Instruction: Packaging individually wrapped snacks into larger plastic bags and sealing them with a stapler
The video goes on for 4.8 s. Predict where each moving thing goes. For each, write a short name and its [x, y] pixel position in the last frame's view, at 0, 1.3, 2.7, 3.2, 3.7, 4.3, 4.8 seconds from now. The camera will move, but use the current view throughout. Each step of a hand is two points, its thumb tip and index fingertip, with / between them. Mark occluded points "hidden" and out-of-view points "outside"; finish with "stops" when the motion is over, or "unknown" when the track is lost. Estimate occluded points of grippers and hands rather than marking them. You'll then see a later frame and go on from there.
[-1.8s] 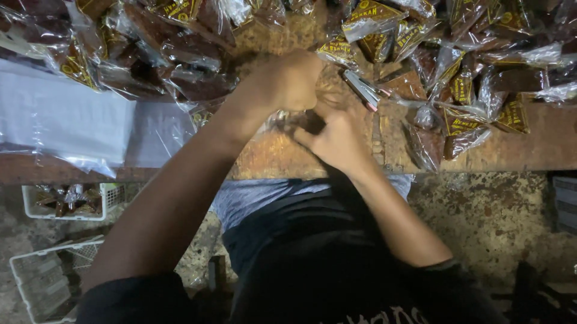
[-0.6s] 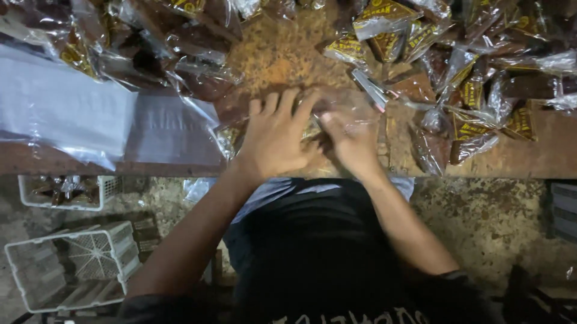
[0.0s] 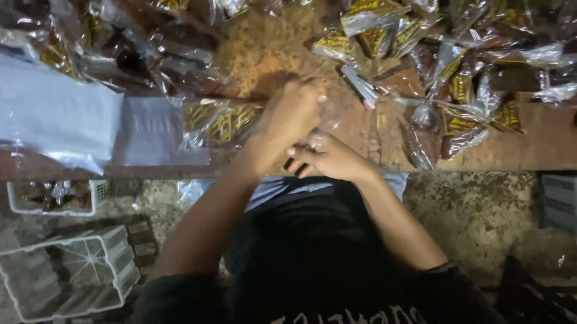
large clear plastic bag of snacks: [248, 124] [231, 126] [245, 129] [257, 123] [285, 114] [330, 124] [322, 118]
wrapped brown snack with yellow label: [371, 16] [382, 110] [300, 121] hidden hidden hidden hidden
left hand: [313, 112]/[320, 97] [376, 63]/[359, 67] [327, 88]/[333, 101] [301, 108]/[299, 77] [301, 107]/[290, 59] [339, 160]/[324, 83] [336, 144]/[317, 99]
right hand: [291, 148]/[285, 145] [382, 121]/[392, 108] [314, 112]/[313, 121] [293, 127]/[299, 130] [312, 113]/[312, 122] [350, 156]/[356, 142] [360, 161]/[333, 151]

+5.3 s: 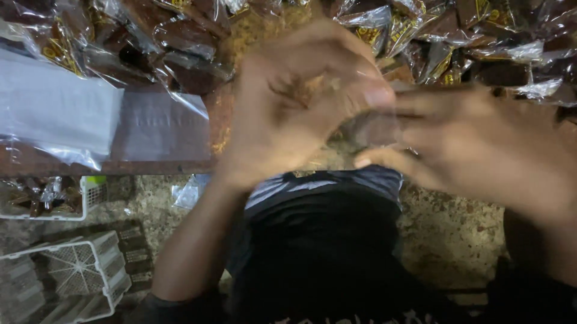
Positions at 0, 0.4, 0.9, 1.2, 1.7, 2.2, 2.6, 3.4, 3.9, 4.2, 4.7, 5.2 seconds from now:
large clear plastic bag of snacks: [356, 131] [362, 114] [375, 110] [349, 100] [318, 88] [308, 113] [293, 123] [294, 127] [349, 119] [381, 113] [342, 156] [332, 159]
left hand: [389, 91]/[383, 93] [345, 100]/[313, 92] [340, 49]/[314, 73] [390, 74]/[424, 57] [327, 21]/[295, 30] [297, 107]/[290, 116] [285, 81]/[266, 70] [297, 114]/[242, 123] [389, 123]/[365, 49] [385, 137]/[348, 62] [354, 154]/[342, 127] [328, 142]/[315, 121]
right hand: [370, 162]/[378, 146] [425, 145]/[421, 127] [415, 103]/[490, 88] [396, 101]/[391, 121] [355, 105]/[374, 84] [309, 137]/[319, 117] [321, 121]/[330, 137] [323, 128]/[340, 143] [344, 136]/[372, 88] [382, 113]/[427, 89] [355, 149]/[352, 138] [348, 152]/[334, 134]

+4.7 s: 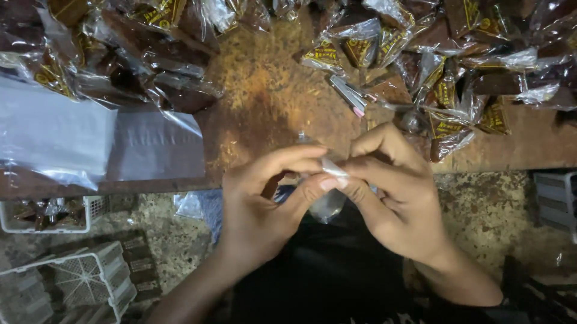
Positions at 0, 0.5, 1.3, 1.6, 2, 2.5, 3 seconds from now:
large clear plastic bag of snacks: [326, 180] [318, 182] [341, 172] [358, 169] [340, 162] [328, 161] [325, 136]
metal stapler with pink tips: [348, 95] [348, 95] [347, 85] [430, 134] [412, 152] [410, 159] [451, 106]
left hand: [336, 180]/[323, 154] [313, 166]/[299, 144] [335, 160]/[336, 148] [357, 156]/[355, 155] [358, 164]/[351, 169] [360, 165]/[356, 171] [331, 159]/[317, 120]
right hand: [338, 175]/[335, 163] [331, 176]/[317, 159] [346, 100]/[352, 102] [424, 111]/[417, 118] [391, 126]/[381, 145] [400, 137]/[390, 146] [489, 64]/[447, 87]

